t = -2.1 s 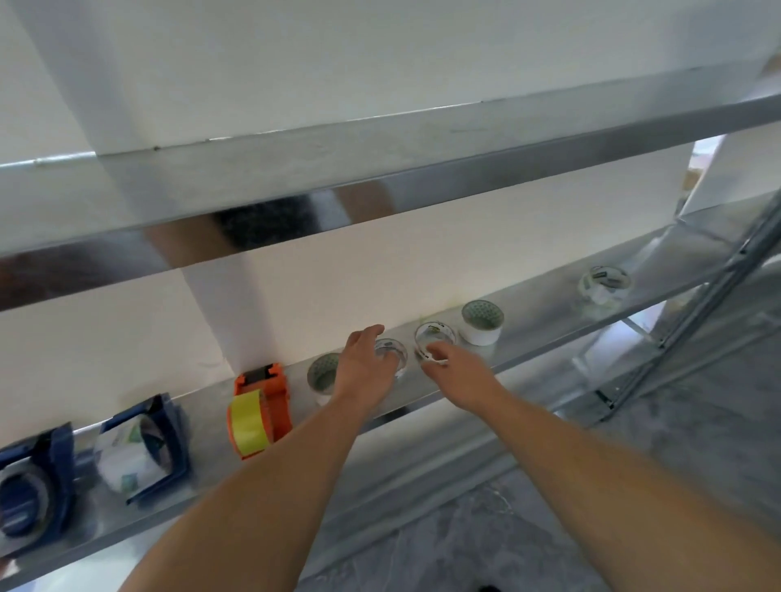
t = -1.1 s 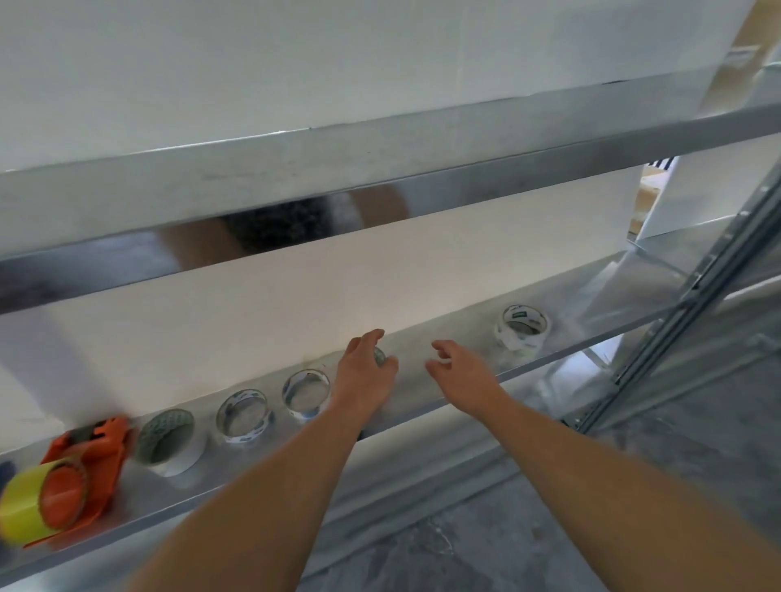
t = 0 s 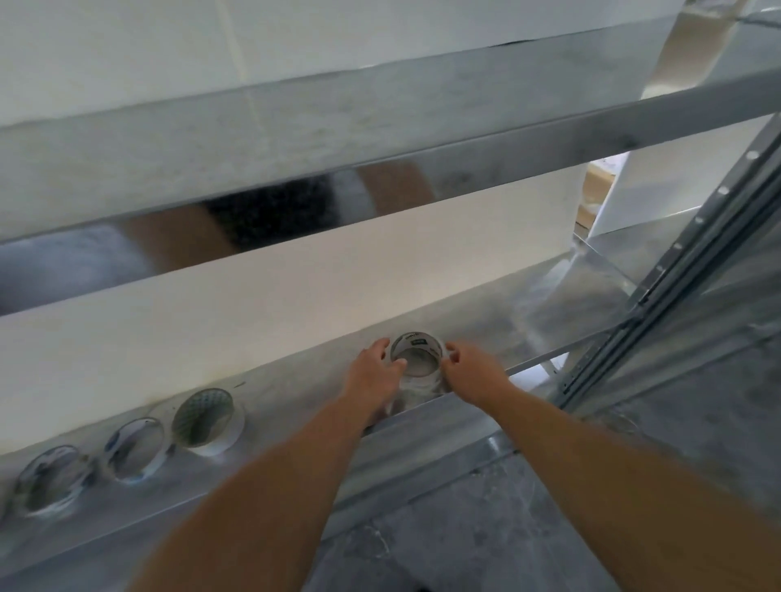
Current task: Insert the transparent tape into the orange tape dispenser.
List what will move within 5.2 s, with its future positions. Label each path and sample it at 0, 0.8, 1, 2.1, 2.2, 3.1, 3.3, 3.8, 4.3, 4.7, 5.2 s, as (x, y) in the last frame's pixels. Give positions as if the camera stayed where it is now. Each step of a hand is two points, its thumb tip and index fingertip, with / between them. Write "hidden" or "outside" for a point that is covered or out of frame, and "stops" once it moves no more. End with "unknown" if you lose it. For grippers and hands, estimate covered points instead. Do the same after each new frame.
transparent tape roll: (417, 361) (355, 350) (316, 368) outside outside outside outside outside outside outside outside
left hand: (404, 358)/(388, 337) (328, 362)/(320, 350) (271, 389)/(272, 370) outside outside outside outside outside outside outside outside
right hand: (444, 360)/(443, 352) (379, 341)/(371, 328) (331, 365)/(329, 343) outside outside outside outside outside outside outside outside

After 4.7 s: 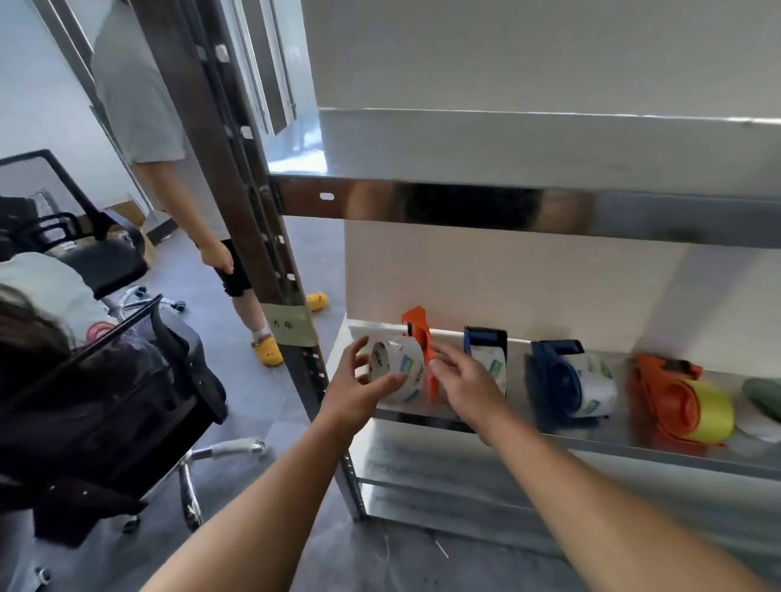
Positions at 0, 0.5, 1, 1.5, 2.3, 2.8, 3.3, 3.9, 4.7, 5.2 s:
transparent tape roll: (397, 367) (389, 356) (402, 344) (398, 344) (393, 364) (396, 365) (391, 363) (405, 377) (409, 366) (407, 371)
orange tape dispenser: (419, 349) (415, 346) (406, 356) (406, 356) (403, 346) (407, 348) (408, 350) (407, 366) (413, 348) (411, 349)
left hand: (404, 374)/(374, 336) (396, 348)/(368, 332) (390, 334)/(392, 326) (378, 339)/(369, 333) (373, 353)/(380, 354) (376, 360)/(383, 356) (387, 357)/(374, 340) (397, 375)/(386, 356) (395, 384)/(402, 371) (390, 340)/(388, 329)
right hand: (431, 355)/(426, 340) (427, 344)/(425, 333) (424, 337)/(423, 320) (417, 322)/(418, 323) (416, 345)/(412, 327) (427, 346)/(420, 339) (423, 356)/(422, 350) (424, 355)/(411, 361) (420, 356)/(425, 353) (426, 351)/(427, 348)

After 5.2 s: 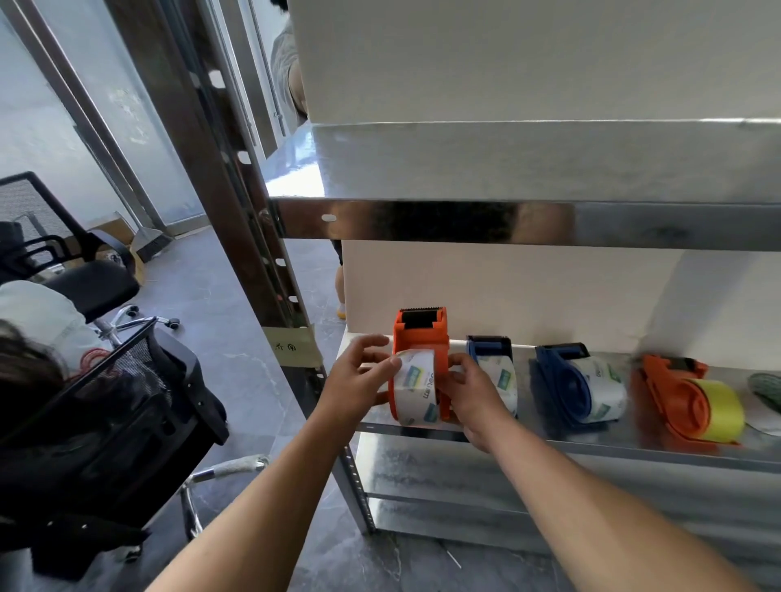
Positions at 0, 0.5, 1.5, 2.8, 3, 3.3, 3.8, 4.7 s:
transparent tape roll: (415, 386) (415, 399) (423, 400) (442, 417) (440, 417) (447, 427) (460, 426) (451, 413)
orange tape dispenser: (420, 365) (412, 375) (410, 377) (418, 395) (419, 395) (423, 401) (428, 404) (426, 389)
left hand: (397, 356)/(393, 344) (394, 331)/(398, 333) (384, 312)/(392, 320) (377, 300)/(384, 307) (379, 299)/(387, 304) (382, 303)/(390, 309) (370, 316)/(382, 321) (380, 323)/(387, 331)
right hand: (433, 364)/(434, 360) (425, 374)/(420, 357) (424, 375)/(412, 356) (442, 388)/(422, 376) (440, 387)/(422, 377) (437, 400)/(425, 378) (449, 390)/(435, 396) (449, 378)/(426, 370)

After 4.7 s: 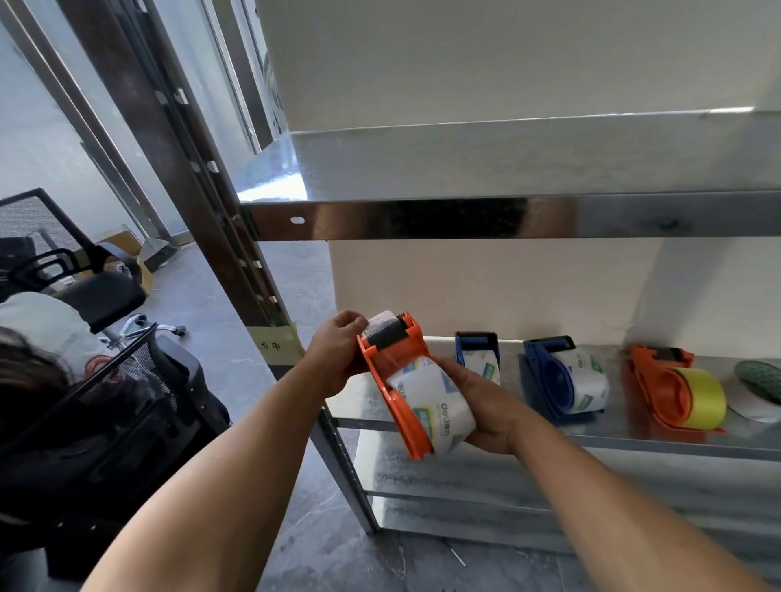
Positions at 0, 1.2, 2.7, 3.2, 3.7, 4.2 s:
transparent tape roll: (431, 405) (425, 400) (423, 390) (404, 365) (395, 364) (397, 377)
orange tape dispenser: (404, 382) (400, 375) (407, 362) (400, 343) (393, 347) (395, 364)
left hand: (363, 320)/(370, 328) (351, 300)/(362, 305) (382, 335)/(398, 322) (375, 337)/(383, 330) (365, 345)/(380, 338) (373, 356)/(387, 355)
right hand: (427, 371)/(406, 364) (420, 396)/(407, 390) (430, 371)/(419, 361) (417, 359)/(411, 347) (410, 356)/(406, 343) (404, 364)/(398, 362)

